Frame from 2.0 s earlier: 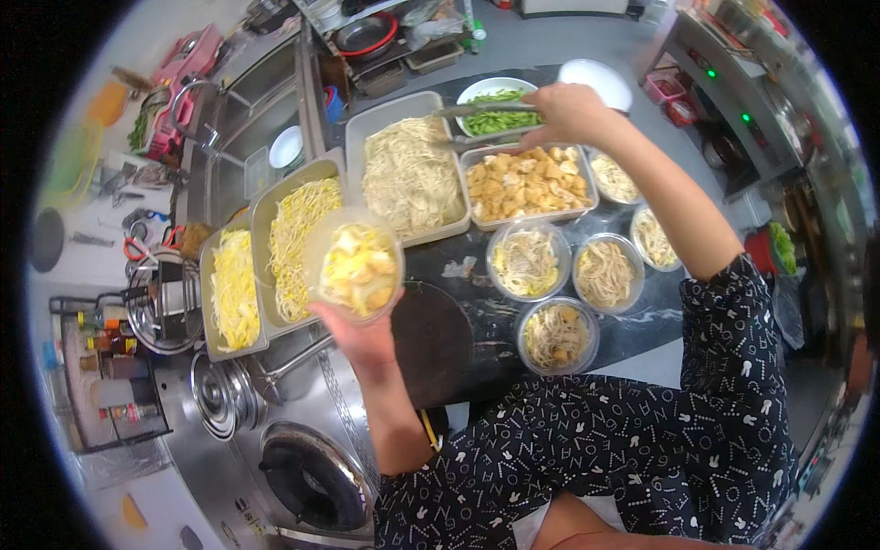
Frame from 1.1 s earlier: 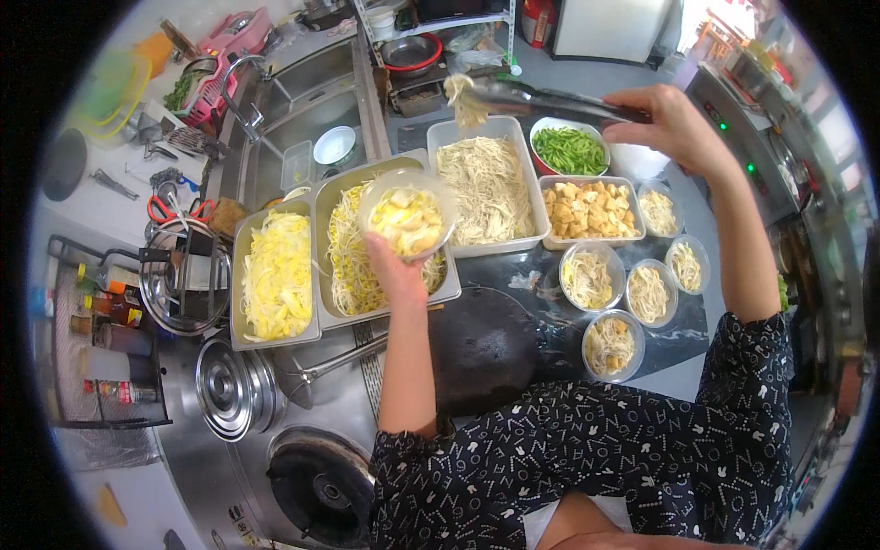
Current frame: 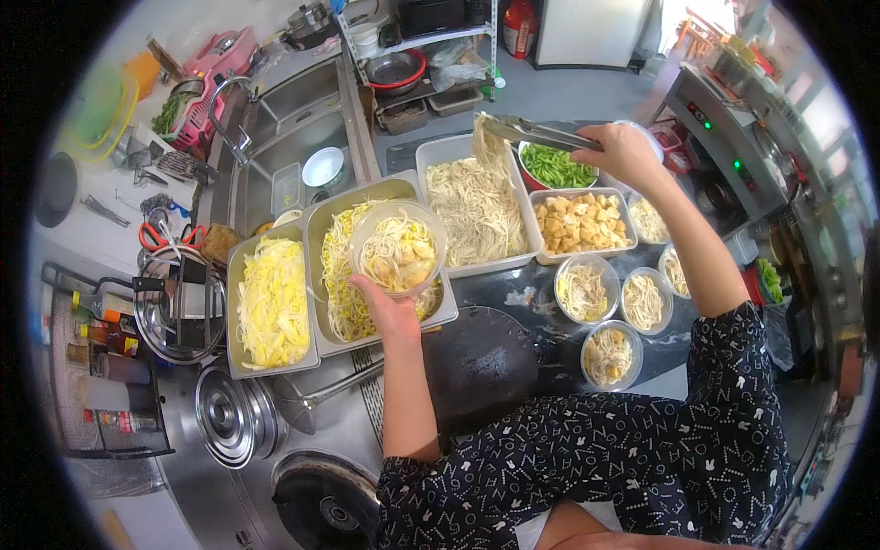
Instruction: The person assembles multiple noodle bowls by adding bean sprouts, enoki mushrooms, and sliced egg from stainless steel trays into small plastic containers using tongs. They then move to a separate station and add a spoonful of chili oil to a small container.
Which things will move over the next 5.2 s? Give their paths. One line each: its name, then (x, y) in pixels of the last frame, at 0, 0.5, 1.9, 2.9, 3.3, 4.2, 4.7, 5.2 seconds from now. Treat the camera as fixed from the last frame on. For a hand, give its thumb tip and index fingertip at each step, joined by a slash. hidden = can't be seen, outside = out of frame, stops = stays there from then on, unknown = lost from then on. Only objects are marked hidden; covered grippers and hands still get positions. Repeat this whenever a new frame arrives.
clear plastic bowl of noodle ingredients: (399, 249) (394, 246) (415, 249) (414, 244) (441, 266) (491, 363) stops
metal tongs with red trim: (539, 133) (529, 149) (470, 247) (533, 175) (474, 240) (395, 246) (417, 232) (417, 232)
left hand: (349, 275)/(368, 253) (346, 272)/(363, 253) (365, 271)/(389, 247) (369, 265)/(383, 247) (388, 279)/(403, 259) (423, 384)/(417, 375) (324, 441)/(363, 353) outside/(662, 546)
right hand: (576, 158)/(585, 139) (567, 174)/(570, 152) (518, 245)/(515, 202) (592, 203)/(588, 176) (523, 258)/(526, 216) (429, 288)/(449, 219) (431, 318)/(417, 244) unknown

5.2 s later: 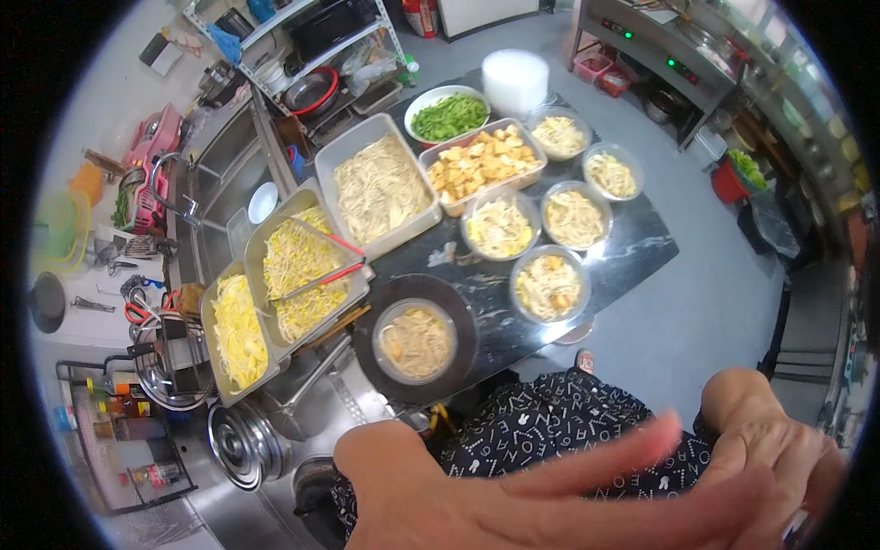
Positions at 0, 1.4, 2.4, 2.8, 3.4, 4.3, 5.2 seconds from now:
left hand: outside/(300, 525) (847, 241)/(855, 246) (838, 355)/(841, 363) (814, 380)/(818, 387) (802, 374)/(806, 379) (803, 374)/(809, 376) (804, 372)/(810, 370)

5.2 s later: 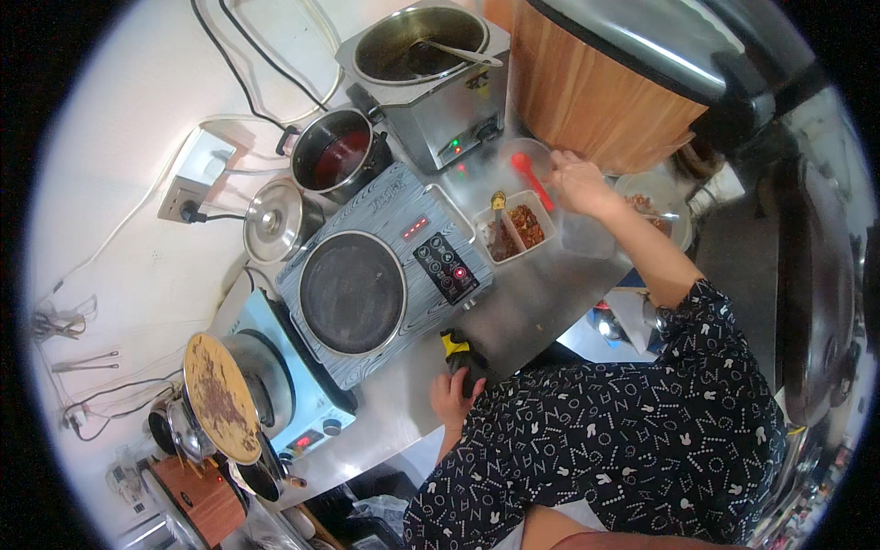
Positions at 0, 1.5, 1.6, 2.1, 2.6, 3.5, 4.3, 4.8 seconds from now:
two-compartment condiment box with small spoon: (514, 228) (486, 163) (467, 168) (398, 238) (399, 270) (471, 313) (560, 327) (457, 312)
round clear tub with red spoon: (527, 166) (521, 275) stops
clear rectangular plastic lid: (587, 234) (566, 185) (558, 197) outside outside stops
left hand: (482, 377)/(464, 369) (436, 163)/(428, 160) (413, 167)/(408, 165) (339, 249)/(336, 250) (338, 275)/(339, 277) (394, 317)/(396, 320) (443, 345)/(455, 337) (398, 349)/(387, 337)
right hand: (559, 187)/(547, 181) (570, 249)/(572, 228) (567, 244)/(572, 237) (656, 3)/outside (629, 107)/(630, 95) (488, 298)/(480, 240) (511, 280)/(489, 258) (712, 147)/(691, 139)

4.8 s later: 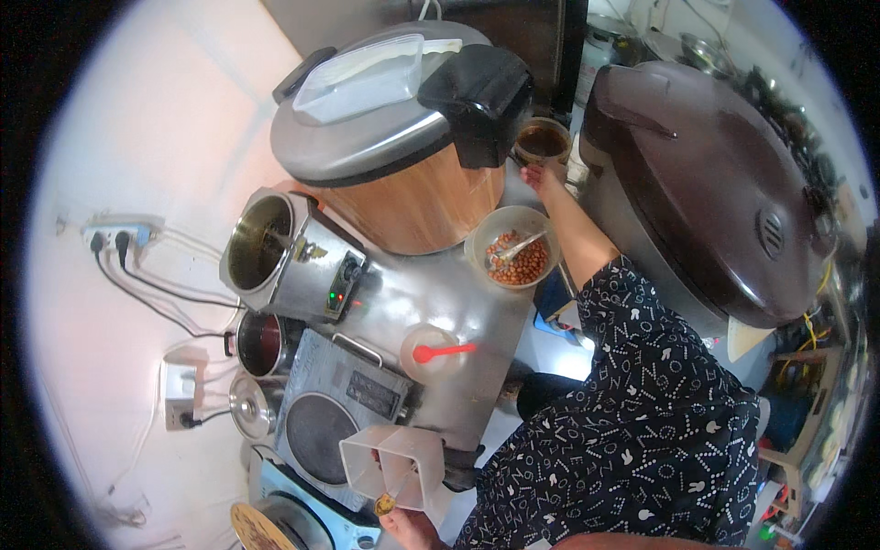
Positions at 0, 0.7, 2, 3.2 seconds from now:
two-compartment condiment box with small spoon: (393, 467) (379, 495) (419, 511) outside
left hand: (399, 502)/(383, 497) (380, 533)/(369, 516) (448, 535)/(451, 530) outside
right hand: (545, 151)/(525, 160) (551, 160)/(545, 162) (535, 364)/(540, 361) (421, 426)/(421, 421)

